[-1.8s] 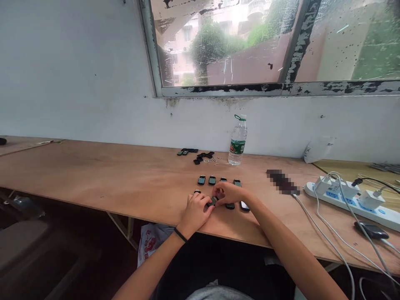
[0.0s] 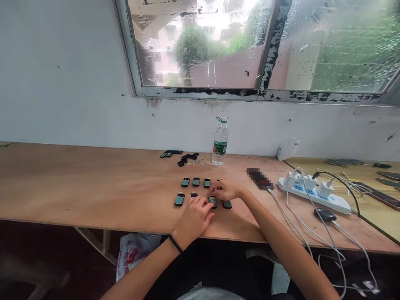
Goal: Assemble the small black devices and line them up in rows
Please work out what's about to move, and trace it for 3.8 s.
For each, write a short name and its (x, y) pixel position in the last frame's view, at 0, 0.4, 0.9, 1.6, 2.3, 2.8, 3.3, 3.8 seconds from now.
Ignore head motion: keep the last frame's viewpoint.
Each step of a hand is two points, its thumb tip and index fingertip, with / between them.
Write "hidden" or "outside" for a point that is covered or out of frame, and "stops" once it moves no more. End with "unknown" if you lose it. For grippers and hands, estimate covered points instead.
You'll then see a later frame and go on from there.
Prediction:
small black device: (212, 202) (211, 203) (209, 205) (208, 204) (206, 199) (205, 196) stops
left hand: (211, 214)/(213, 208) (210, 209)/(210, 206) (209, 211)/(209, 210) (208, 211)/(209, 208) (209, 210)/(212, 206) (228, 210)/(225, 208) (226, 210)/(224, 209) (224, 209)/(221, 205)

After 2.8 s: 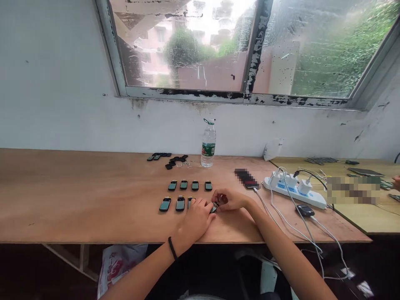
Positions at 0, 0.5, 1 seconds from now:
right hand: (218, 212)/(215, 203) (215, 210)/(214, 201) (213, 196)/(211, 196)

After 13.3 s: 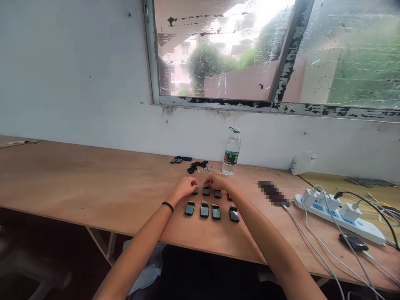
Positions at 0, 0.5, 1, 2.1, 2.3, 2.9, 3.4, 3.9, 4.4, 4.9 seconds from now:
left hand: (198, 187)/(197, 188) (198, 188)/(198, 188) (204, 192)/(206, 191) (209, 192)/(206, 191) (199, 182)/(197, 183) (199, 191)/(197, 187) (220, 193)/(219, 194) (215, 194)/(219, 193) (216, 194)/(218, 193) (220, 196)/(218, 193)
right hand: (211, 185)/(204, 186) (212, 180)/(206, 178) (213, 182)/(209, 180) (210, 189)/(206, 191) (211, 187)/(203, 187) (210, 184)/(203, 184) (224, 187)/(217, 189) (223, 185)/(218, 182) (220, 187)/(220, 191) (221, 190)/(215, 192)

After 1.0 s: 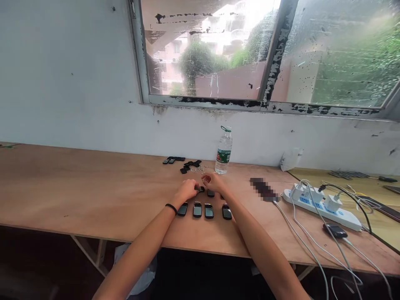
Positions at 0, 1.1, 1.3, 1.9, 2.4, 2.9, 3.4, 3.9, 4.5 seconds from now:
left hand: (197, 192)/(199, 191) (201, 191)/(199, 191) (191, 182)/(190, 184) (192, 191)/(190, 188) (212, 192)/(212, 193) (208, 193)/(211, 192) (209, 193)/(211, 192) (212, 195)/(211, 193) (207, 184)/(207, 186)
right hand: (205, 182)/(201, 180) (202, 189)/(199, 191) (203, 187)/(196, 187) (202, 184)/(196, 184) (217, 186)/(210, 189) (216, 184)/(210, 182) (213, 187)/(213, 190) (213, 189)/(208, 191) (211, 189)/(204, 187)

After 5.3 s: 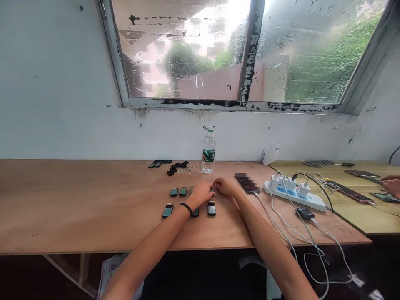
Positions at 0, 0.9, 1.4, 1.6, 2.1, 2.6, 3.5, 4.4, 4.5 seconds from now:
small black device: (212, 188) (211, 189) (211, 189) (209, 189) (210, 188) (208, 188) (208, 187) (208, 182) (207, 181)
right hand: (218, 187)/(213, 186) (213, 187)/(212, 187) (211, 185)/(217, 191) (210, 189)/(213, 193) (212, 189)/(207, 189) (212, 187)/(207, 183) (208, 189)/(206, 185) (210, 182)/(208, 178) (210, 182)/(208, 178)

